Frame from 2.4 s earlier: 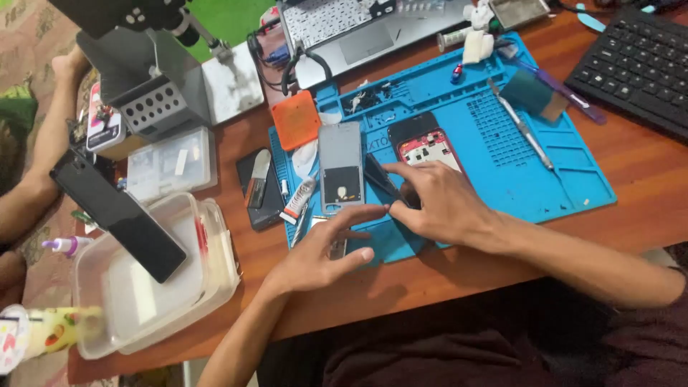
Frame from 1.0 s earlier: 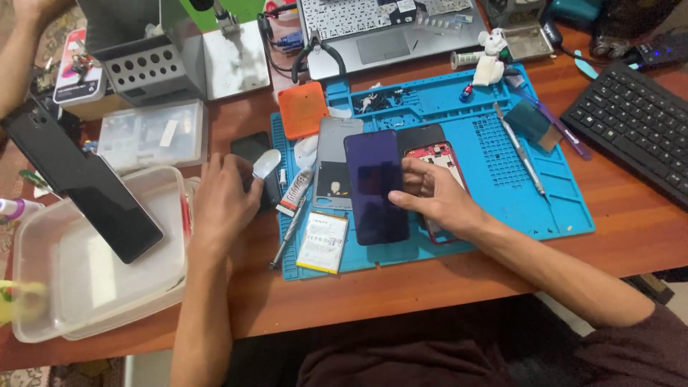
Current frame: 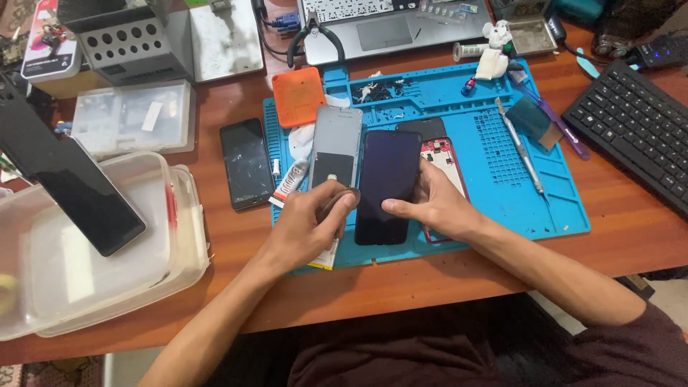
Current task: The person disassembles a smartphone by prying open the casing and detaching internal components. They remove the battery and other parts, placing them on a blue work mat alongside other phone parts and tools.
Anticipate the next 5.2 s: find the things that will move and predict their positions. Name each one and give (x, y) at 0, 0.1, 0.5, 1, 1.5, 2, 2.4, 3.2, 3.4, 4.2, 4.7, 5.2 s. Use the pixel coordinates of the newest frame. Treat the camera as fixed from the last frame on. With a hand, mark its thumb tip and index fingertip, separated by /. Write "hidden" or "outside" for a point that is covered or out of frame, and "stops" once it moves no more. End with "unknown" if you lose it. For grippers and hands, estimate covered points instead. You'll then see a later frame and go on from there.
black smartphone with orange flex cable: (387, 187) (388, 187) (387, 190) (377, 207) (378, 211) (380, 213) (381, 211) (382, 214) (383, 214) (381, 223) (380, 227) (385, 233)
left hand: (352, 201)/(358, 206) (350, 199)/(357, 204) (352, 200)/(354, 204) (346, 195)/(348, 201) (338, 194)/(341, 199) (342, 199)/(343, 202) (347, 200)/(346, 198) (351, 204)/(349, 198) (348, 204)/(349, 201) (343, 210)/(347, 206) (349, 220)/(352, 216) (355, 234)/(357, 225)
right hand: (386, 205)/(385, 157) (386, 205)/(385, 157) (386, 209)/(384, 164) (380, 224)/(369, 185) (380, 228)/(368, 194) (381, 232)/(389, 144) (400, 203)/(441, 111) (397, 205)/(401, 166) (396, 204)/(399, 166) (400, 218)/(393, 187) (396, 217)/(386, 195) (363, 252)/(389, 216)

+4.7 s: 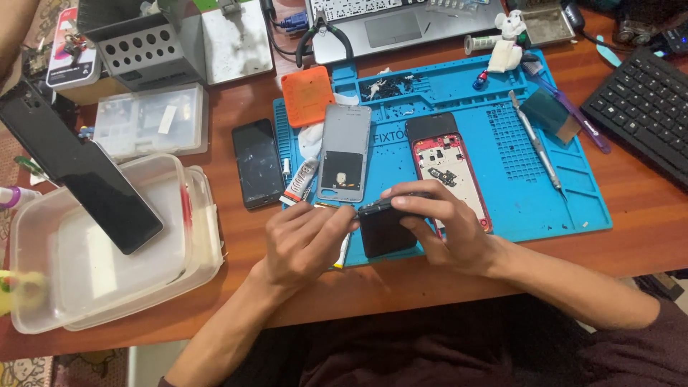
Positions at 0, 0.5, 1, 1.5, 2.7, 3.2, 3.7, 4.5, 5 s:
black smartphone with orange flex cable: (386, 226) (391, 232) (389, 233) (389, 237) (399, 230) stops
left hand: (355, 219)/(358, 215) (360, 233)/(363, 224) (362, 237)/(363, 224) (363, 245)/(370, 229) (367, 240)/(370, 231) (360, 235)/(365, 232) (364, 236)/(367, 231) (367, 240)/(370, 230) (367, 236)/(365, 227)
right hand: (403, 216)/(391, 194) (370, 251)/(394, 215) (361, 249)/(383, 220) (362, 249)/(390, 229) (366, 241)/(404, 218) (372, 242)/(409, 216) (370, 238)/(410, 212) (372, 238)/(413, 214) (378, 243)/(419, 212)

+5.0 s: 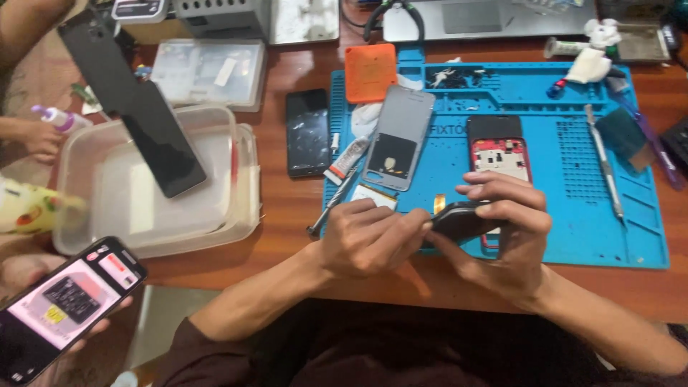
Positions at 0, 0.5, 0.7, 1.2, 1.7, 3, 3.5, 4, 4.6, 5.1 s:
left hand: (426, 225)/(423, 216) (426, 225)/(421, 219) (427, 225)/(422, 219) (429, 227)/(424, 220) (428, 232)/(427, 214) (427, 224)/(427, 223) (430, 236)/(433, 226) (433, 238)/(433, 231) (431, 241)/(439, 231) (434, 250)/(442, 231)
right hand: (429, 235)/(487, 211) (429, 236)/(490, 209) (428, 235)/(494, 210) (428, 232)/(495, 211) (429, 237)/(487, 214) (425, 228)/(485, 212) (430, 231)/(494, 220) (433, 241)/(495, 233) (433, 237)/(481, 234) (428, 242)/(476, 234)

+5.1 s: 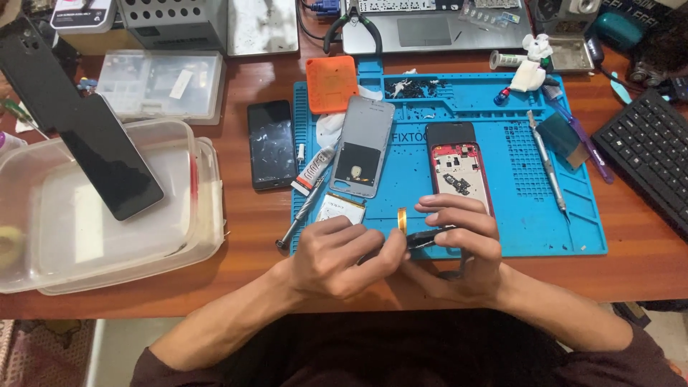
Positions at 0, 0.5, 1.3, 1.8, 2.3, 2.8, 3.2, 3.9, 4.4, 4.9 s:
black smartphone with orange flex cable: (426, 239) (425, 241) (423, 240) (427, 239) (421, 235) (428, 238) (427, 239) (430, 253) (434, 265) (438, 263)
left hand: (402, 256)/(408, 236) (404, 260)/(407, 240) (403, 258)/(404, 243) (404, 260)/(407, 242) (377, 224)/(383, 221) (319, 169)/(317, 167) (296, 180)/(304, 169) (404, 235)/(404, 192) (423, 289)/(435, 243) (417, 268)/(439, 241)
right hand: (396, 248)/(440, 237) (395, 248)/(440, 238) (393, 247)/(436, 237) (392, 248)/(438, 239) (398, 246)/(452, 227) (403, 249)/(459, 226) (405, 250)/(462, 228) (403, 260)/(459, 247) (400, 277)/(444, 273) (391, 269)/(443, 268)

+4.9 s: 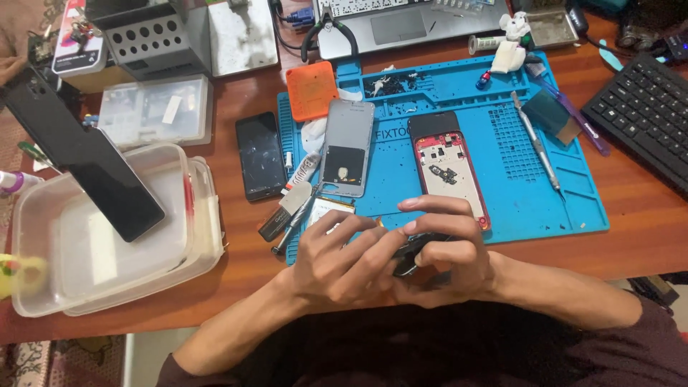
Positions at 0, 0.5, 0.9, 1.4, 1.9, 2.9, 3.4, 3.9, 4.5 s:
black smartphone with orange flex cable: (413, 253) (414, 249) (404, 245) (406, 246) (396, 227) (406, 238) stops
left hand: (392, 260)/(410, 231) (404, 273)/(407, 249) (376, 227)/(377, 224) (391, 237)/(382, 222) (383, 228)/(373, 218) (401, 258)/(382, 239) (404, 256)/(391, 246) (400, 252)/(389, 245) (401, 249)/(390, 244)
right hand: (372, 263)/(419, 257) (390, 277)/(421, 255) (398, 282)/(428, 266) (398, 288)/(427, 270) (385, 266)/(407, 243) (391, 265)/(408, 257) (394, 270)/(405, 258) stops

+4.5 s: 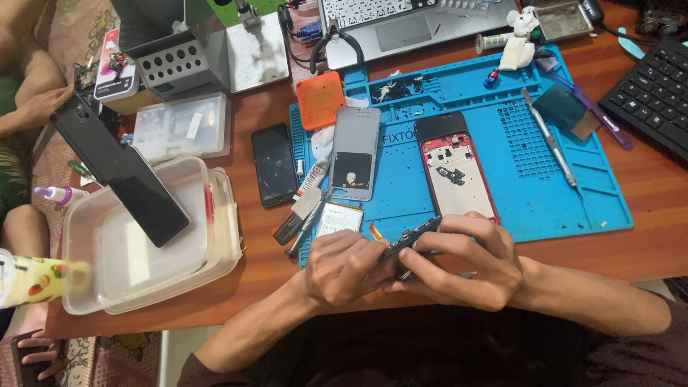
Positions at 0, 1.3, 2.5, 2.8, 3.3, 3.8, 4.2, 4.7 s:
black smartphone with orange flex cable: (409, 241) (408, 242) (407, 242) (402, 241) (390, 230) (381, 228) (381, 219) (390, 219)
left hand: (402, 250)/(390, 245) (404, 253)/(390, 247) (402, 251)/(390, 242) (394, 242)/(384, 239) (401, 244)/(394, 192) (402, 224)/(412, 186) (399, 215)/(408, 182) (403, 216)/(410, 182)
right hand: (398, 273)/(401, 257) (396, 277)/(401, 261) (397, 277)/(407, 257) (394, 275)/(403, 248) (397, 287)/(405, 251) (388, 279)/(391, 236) (382, 269)/(386, 221) (385, 268)/(394, 219)

